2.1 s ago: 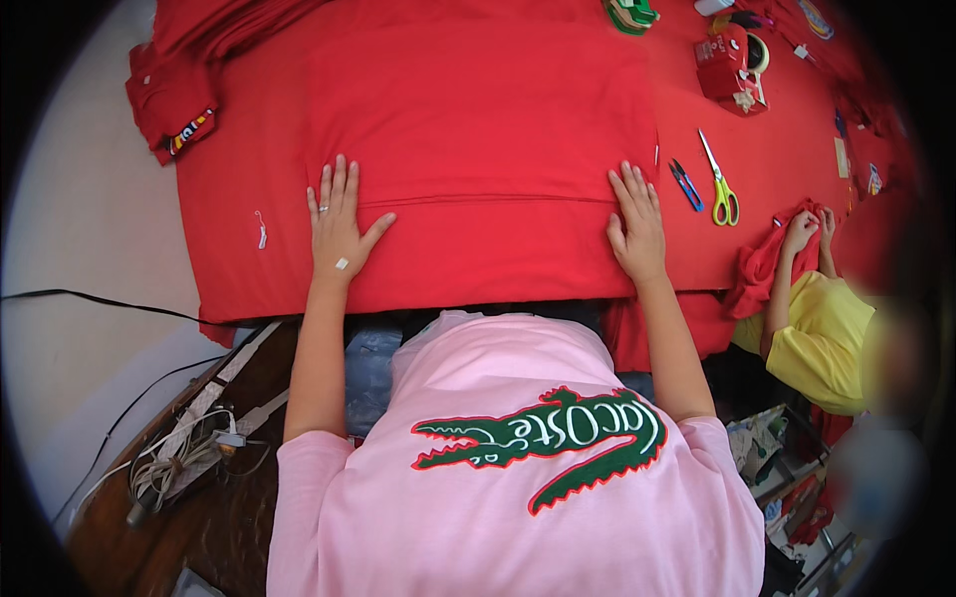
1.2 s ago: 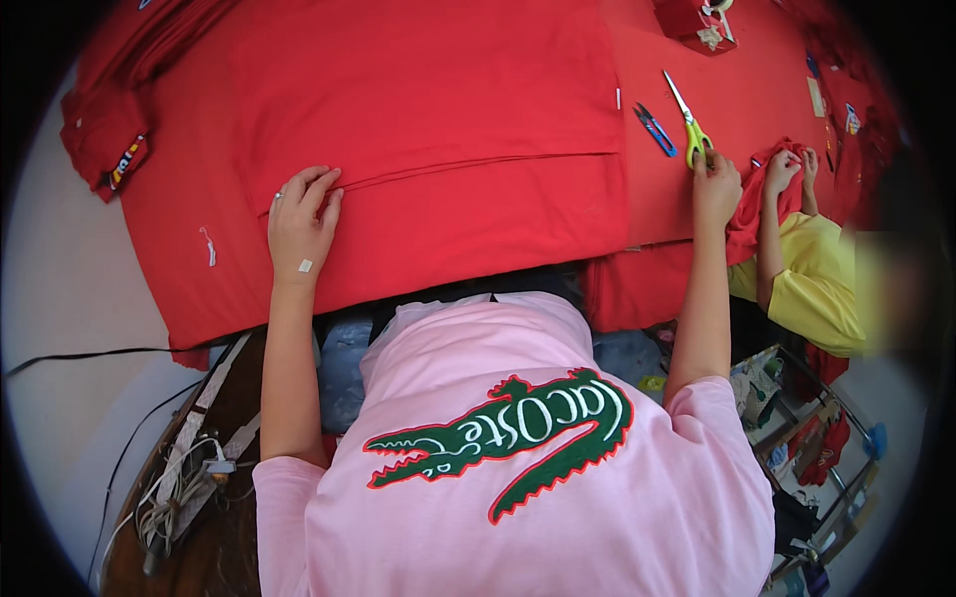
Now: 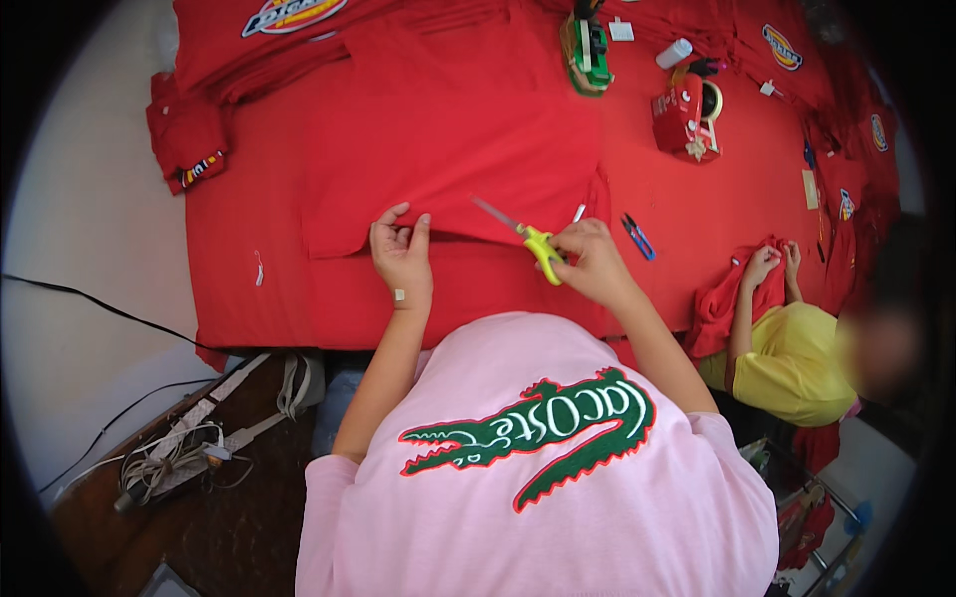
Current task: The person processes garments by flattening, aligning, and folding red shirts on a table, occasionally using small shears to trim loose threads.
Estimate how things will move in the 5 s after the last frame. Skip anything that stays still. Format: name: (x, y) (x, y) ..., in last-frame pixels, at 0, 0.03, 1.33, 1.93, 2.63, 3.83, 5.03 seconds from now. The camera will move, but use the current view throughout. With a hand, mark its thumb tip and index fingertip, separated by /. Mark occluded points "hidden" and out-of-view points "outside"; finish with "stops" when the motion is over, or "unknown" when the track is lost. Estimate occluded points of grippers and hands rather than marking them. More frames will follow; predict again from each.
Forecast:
yellow-handled scissors: (532, 240) (523, 238) (438, 215) (440, 218) (440, 221) (429, 221) (481, 169)
left hand: (421, 221)/(401, 207) (414, 216)/(393, 203) (395, 218)/(341, 182) (384, 214)/(336, 183) (380, 218)/(329, 188) (383, 221)/(325, 186) (379, 217)/(297, 188)
right hand: (545, 265)/(546, 247) (544, 263)/(542, 245) (483, 240)/(475, 209) (471, 250)/(477, 229) (465, 251)/(474, 233) (454, 252)/(461, 233) (482, 203)/(491, 198)

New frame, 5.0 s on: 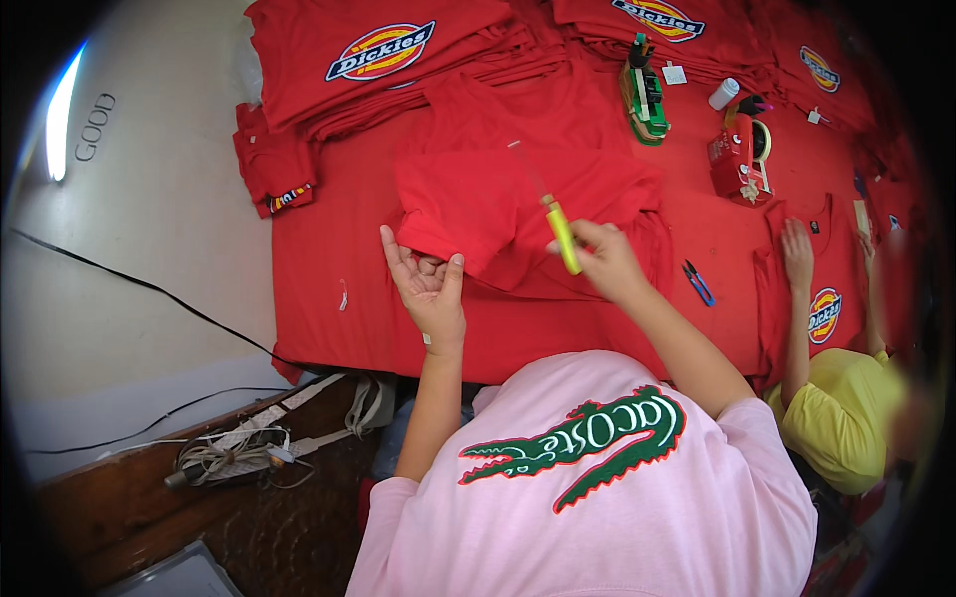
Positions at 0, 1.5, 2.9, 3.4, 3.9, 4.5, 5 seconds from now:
red sleeveless shirt: (520, 182) (732, 312) (548, 249) (564, 235) (547, 230) (538, 204) (517, 210)
yellow-handled scissors: (556, 219) (732, 284) stops
left hand: (463, 258)/(389, 225) (469, 412)/(462, 390) (453, 350)/(426, 323) (443, 339)/(416, 315) (441, 335)/(414, 314) (358, 251)/(375, 249) (417, 264)/(430, 250)

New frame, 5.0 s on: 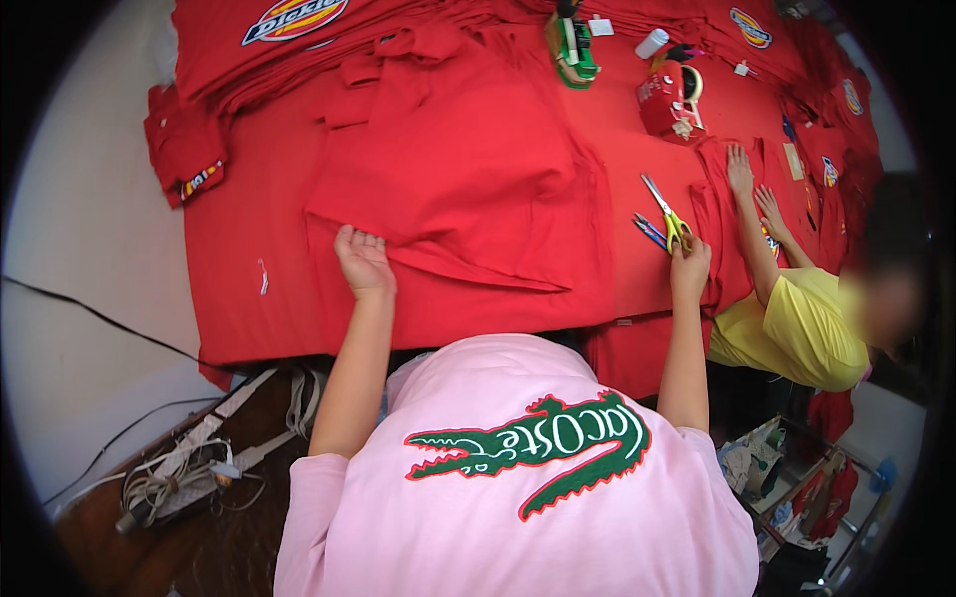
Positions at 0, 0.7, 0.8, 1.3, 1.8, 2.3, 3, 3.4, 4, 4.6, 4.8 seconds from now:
red sleeveless shirt: (448, 161) (467, 164) (469, 160) (463, 161) (447, 146) (449, 142) (453, 146) (455, 143) (454, 144) (445, 153) (451, 160)
yellow-handled scissors: (671, 218) (708, 259) (735, 287) (688, 234) (497, 215) (474, 222) (484, 226) (477, 215) (472, 216) (564, 189) (636, 196)
left hand: (344, 226)/(356, 212) (432, 235)/(420, 217) (431, 236)/(421, 219) (429, 206)/(406, 180) (433, 210)/(403, 174) (436, 219)/(397, 171) (432, 211)/(399, 171) (440, 213)/(397, 165) (435, 212)/(391, 166) (461, 224)/(424, 181) (501, 284)/(506, 246)
right hand: (680, 244)/(689, 239) (721, 280)/(729, 269) (743, 305)/(752, 291) (684, 258)/(692, 246) (524, 246)/(533, 227) (502, 253)/(509, 229) (504, 256)/(514, 241) (498, 246)/(512, 230) (497, 246)/(508, 232) (565, 219)/(565, 216) (638, 223)/(648, 217)

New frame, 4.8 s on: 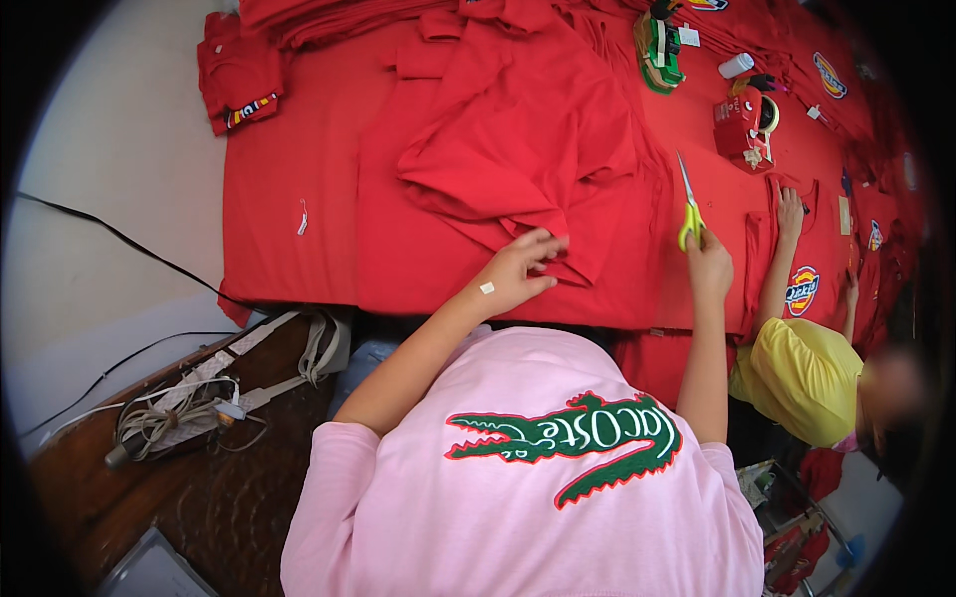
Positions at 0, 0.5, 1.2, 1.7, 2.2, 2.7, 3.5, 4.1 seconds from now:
red sleeveless shirt: (515, 134) (519, 135) (548, 126) (529, 173) (496, 167) (489, 205) (532, 154) (497, 144)
yellow-handled scissors: (692, 209) (711, 238) stops
left hand: (545, 269)/(558, 233) (471, 248)/(477, 236) (499, 149)/(461, 96) (503, 182)/(506, 150) (461, 130)/(524, 133) (448, 210)/(444, 188) (242, 174)/(234, 164) (72, 296)/(64, 300)
right hand: (688, 236)/(698, 231) (645, 221)/(660, 206) (675, 224)/(625, 194) (629, 209)/(584, 217) (547, 221)/(610, 117) (527, 183)/(462, 166) (842, 173)/(844, 167) (893, 325)/(891, 298)

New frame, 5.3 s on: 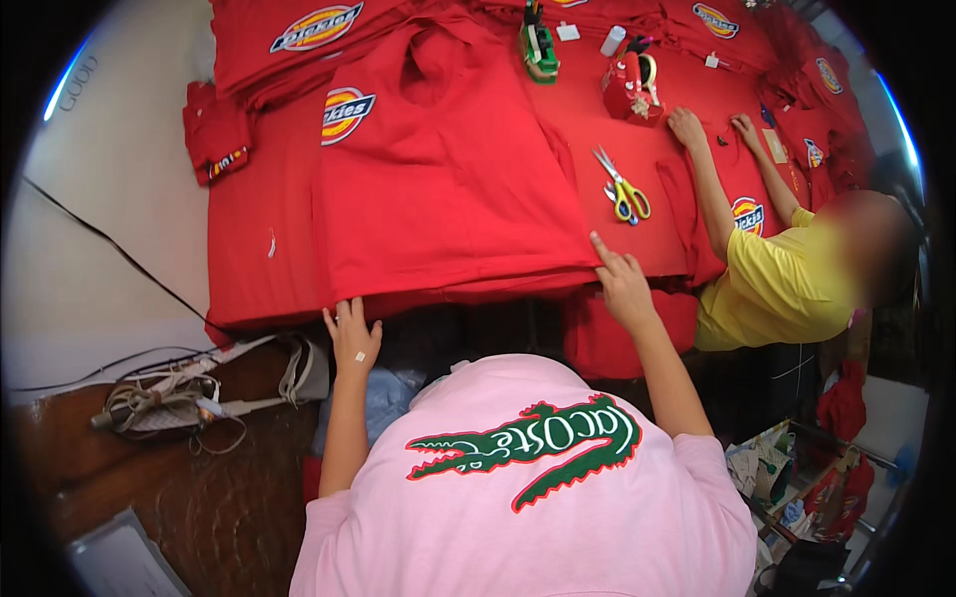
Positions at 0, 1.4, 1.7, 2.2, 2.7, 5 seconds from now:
red sleeveless shirt: (456, 179) (446, 194) (446, 194) (446, 194) (446, 194) (462, 123)
left hand: (373, 320)/(355, 299) (436, 272)/(435, 244) (402, 238)/(377, 205) (457, 218)/(452, 179) (404, 143)/(395, 115) (229, 217)/(223, 192)
right hand: (603, 275)/(602, 268) (495, 249)/(492, 215) (506, 227)/(522, 187) (459, 221)/(455, 184) (482, 137)/(489, 104) (674, 94)/(669, 93)

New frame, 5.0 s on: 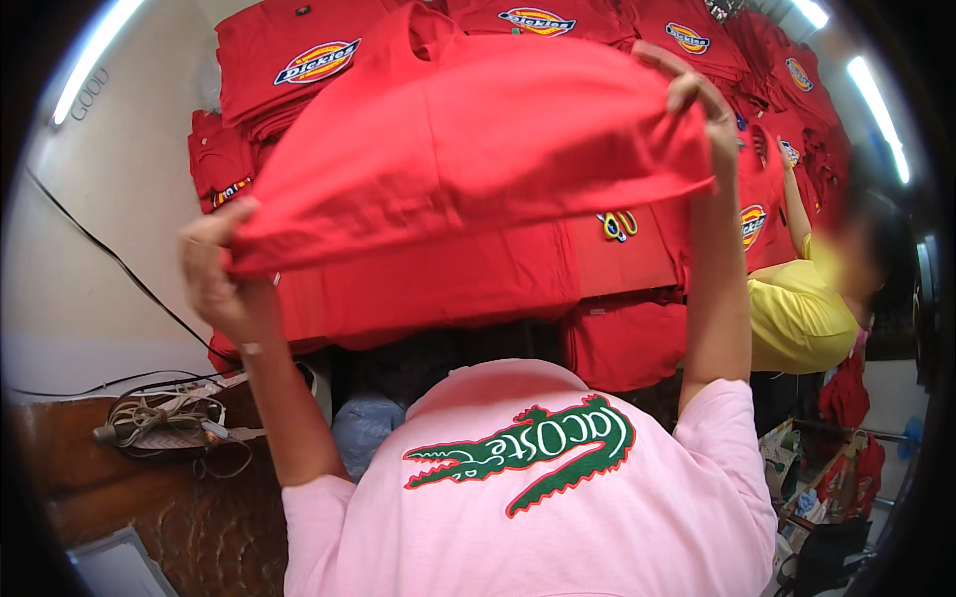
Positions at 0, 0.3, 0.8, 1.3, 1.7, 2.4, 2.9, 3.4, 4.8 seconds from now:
red sleeveless shirt: (463, 149) (447, 214) (447, 214) (447, 214) (447, 214) (447, 214) (447, 214) (453, 209) (404, 181)
left hand: (249, 229)/(246, 203) (364, 333)/(375, 318) (445, 264)/(444, 230) (384, 200)/(366, 174) (426, 176)/(417, 146) (389, 292)/(371, 260) (434, 340)/(435, 305) (468, 314)/(470, 301) unknown
right hand: (655, 113)/(651, 112) (596, 251)/(584, 249) (464, 255)/(453, 223) (486, 202)/(487, 172) (463, 163)/(464, 134) (534, 263)/(544, 227) (566, 319)/(565, 291) (532, 311)/(536, 284) (735, 145)/(726, 131)

